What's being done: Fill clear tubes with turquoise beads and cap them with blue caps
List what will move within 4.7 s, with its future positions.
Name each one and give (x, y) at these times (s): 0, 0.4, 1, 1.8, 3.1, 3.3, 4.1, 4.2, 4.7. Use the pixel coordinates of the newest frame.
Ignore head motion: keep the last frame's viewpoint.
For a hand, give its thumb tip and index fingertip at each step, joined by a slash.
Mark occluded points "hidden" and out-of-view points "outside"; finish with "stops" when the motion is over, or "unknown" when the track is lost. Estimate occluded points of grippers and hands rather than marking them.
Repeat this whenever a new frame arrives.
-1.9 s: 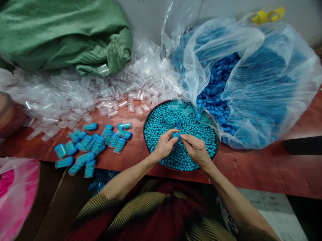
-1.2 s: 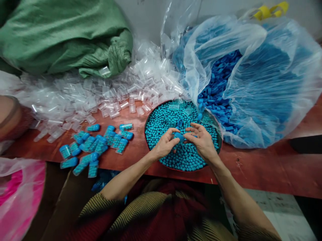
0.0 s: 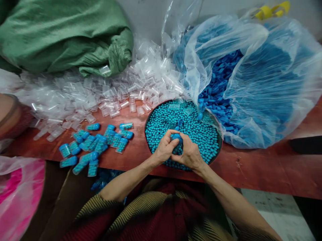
clear tube of turquoise beads: (176, 140) (174, 140) (116, 137) stops
clear tube of turquoise beads: hidden hidden hidden (178, 128) (176, 132) (175, 134) (170, 136) (172, 137) (175, 136)
blue cap: (180, 124) (180, 124) hidden hidden hidden hidden (180, 142) (182, 138) (177, 135)
left hand: (181, 140)/(179, 135) (175, 139)/(177, 136) (165, 126)/(164, 124) (180, 130)/(177, 126) (175, 135)/(175, 132) (176, 135)/(175, 131) (173, 138)/(173, 134) (174, 137)/(174, 133) (177, 138)/(177, 129)
right hand: (170, 149)/(177, 132) (167, 152)/(174, 134) (177, 122)/(182, 121) (184, 128)/(184, 124) (183, 133)/(178, 129) (180, 136)/(176, 133) (182, 143)/(178, 141) (184, 139)/(180, 136) (181, 139)/(175, 135)

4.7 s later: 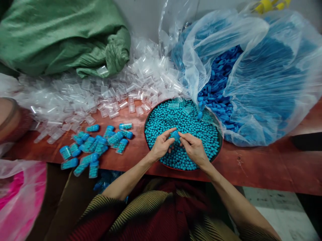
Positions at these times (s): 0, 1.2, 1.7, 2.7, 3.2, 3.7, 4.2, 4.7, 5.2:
clear tube of turquoise beads: (174, 136) (174, 138) (174, 139) (161, 139) (143, 134) (126, 130) stops
clear tube of turquoise beads: hidden hidden hidden hidden hidden (178, 124) (173, 127) (174, 127) (175, 130)
blue cap: (177, 135) (175, 136) (174, 137) (162, 138) hidden hidden hidden hidden hidden
blue cap: hidden hidden hidden hidden hidden hidden (198, 115) (180, 126) (178, 129)
left hand: (176, 138)/(176, 129) (176, 139)/(176, 132) (177, 140)/(175, 134) (164, 140)/(164, 135) (143, 127)/(142, 120) (177, 127)/(178, 123) (174, 129)/(175, 127) (178, 131)/(177, 127) (178, 132)/(179, 123)
right hand: (180, 138)/(174, 134) (168, 148)/(172, 132) (168, 150)/(172, 133) (161, 153)/(162, 134) (169, 123)/(165, 117) (183, 122)/(181, 119) (195, 117)/(196, 114) (181, 129)/(177, 124) (181, 130)/(178, 129)

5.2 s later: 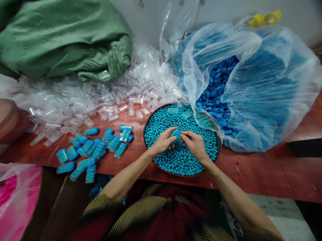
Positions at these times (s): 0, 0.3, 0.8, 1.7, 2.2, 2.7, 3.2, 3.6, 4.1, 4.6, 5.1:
clear tube of turquoise beads: (175, 135) (175, 137) (172, 141) (174, 143) (173, 141) (173, 143) (118, 138) hidden hidden hidden hidden
blue cap: (178, 133) (177, 135) (175, 138) (176, 142) (174, 138) (174, 139) hidden hidden hidden hidden hidden
bunch of blue-capped filled tubes: (93, 149) (93, 149) (93, 149) (93, 149) (93, 149) (93, 149) (93, 149) (91, 150) (83, 156) (79, 149) (79, 149)
left hand: (178, 137)/(179, 128) (178, 138)/(179, 132) (176, 138)/(176, 133) (176, 143)/(175, 137) (175, 144)/(176, 132) (176, 142)/(176, 138) (127, 136)/(124, 127) (137, 132)/(134, 123) (116, 157)/(113, 158) (160, 128)/(160, 121) (159, 120)/(160, 115)
right hand: (181, 135)/(178, 133) (181, 139)/(176, 137) (180, 142)/(177, 140) (183, 139)/(182, 130) (167, 154)/(173, 131) (167, 151)/(174, 134) (178, 147)/(178, 133) (177, 148)/(173, 142) (176, 152)/(172, 147) (170, 161)/(165, 156) (179, 135)/(175, 131)

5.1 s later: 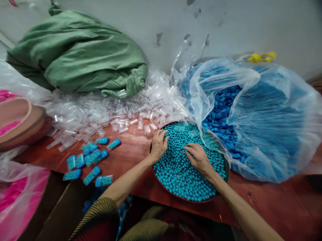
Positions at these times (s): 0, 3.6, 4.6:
left hand: (166, 136)/(167, 131) (59, 138)/(51, 140) (131, 105)/(132, 104)

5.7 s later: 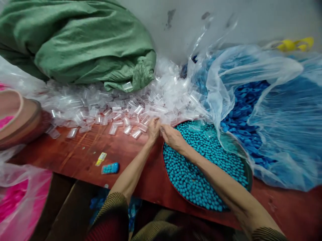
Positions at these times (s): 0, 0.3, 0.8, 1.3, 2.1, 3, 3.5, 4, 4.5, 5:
handful of empty clear tubes: (168, 115) (178, 119) (182, 135) (184, 145) (186, 153) (185, 153) (183, 153) (186, 154) (191, 152) (191, 153)
right hand: (163, 131)/(159, 127) (186, 141)/(183, 134) (196, 131)/(192, 127) (199, 149)/(196, 142) (205, 135)/(208, 131) (199, 125)/(199, 119) (199, 139)/(194, 131) (192, 146)/(187, 143) (197, 148)/(194, 147) (197, 149)/(195, 147)

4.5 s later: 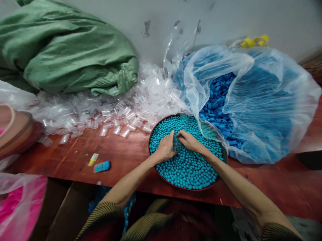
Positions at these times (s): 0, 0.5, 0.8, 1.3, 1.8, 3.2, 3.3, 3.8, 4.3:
handful of empty clear tubes: (175, 143) (174, 144) (171, 144) (173, 146) (172, 142) (161, 138) (161, 140) (163, 138) (167, 137)
left hand: (175, 151)/(175, 133) (174, 153)/(175, 132) (174, 151)/(175, 135) (175, 152)/(175, 137) (173, 151)/(175, 138) (161, 144)/(161, 135) (160, 144)/(161, 135) (161, 145)/(162, 134) (171, 143)/(167, 130)
right hand: (179, 138)/(177, 138) (179, 139)/(177, 138) (172, 142)/(170, 133) (179, 118)/(182, 114) (176, 134)/(172, 133) (171, 127)/(172, 131) (177, 124)/(176, 128) (190, 121)/(186, 125) (184, 121)/(176, 124)

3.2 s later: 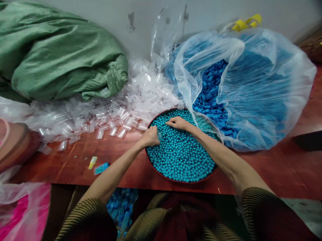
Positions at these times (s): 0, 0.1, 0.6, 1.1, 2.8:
handful of empty clear tubes: (157, 136) (157, 137) (158, 135) (163, 134) (165, 139)
left hand: (157, 141)/(157, 132) (156, 142)/(157, 132) (157, 142)/(157, 131) (167, 139)/(163, 127) unknown
right hand: (166, 123)/(168, 127) (172, 120)/(171, 124) (184, 115)/(182, 120) (178, 116)/(172, 119) (164, 137)/(163, 130)

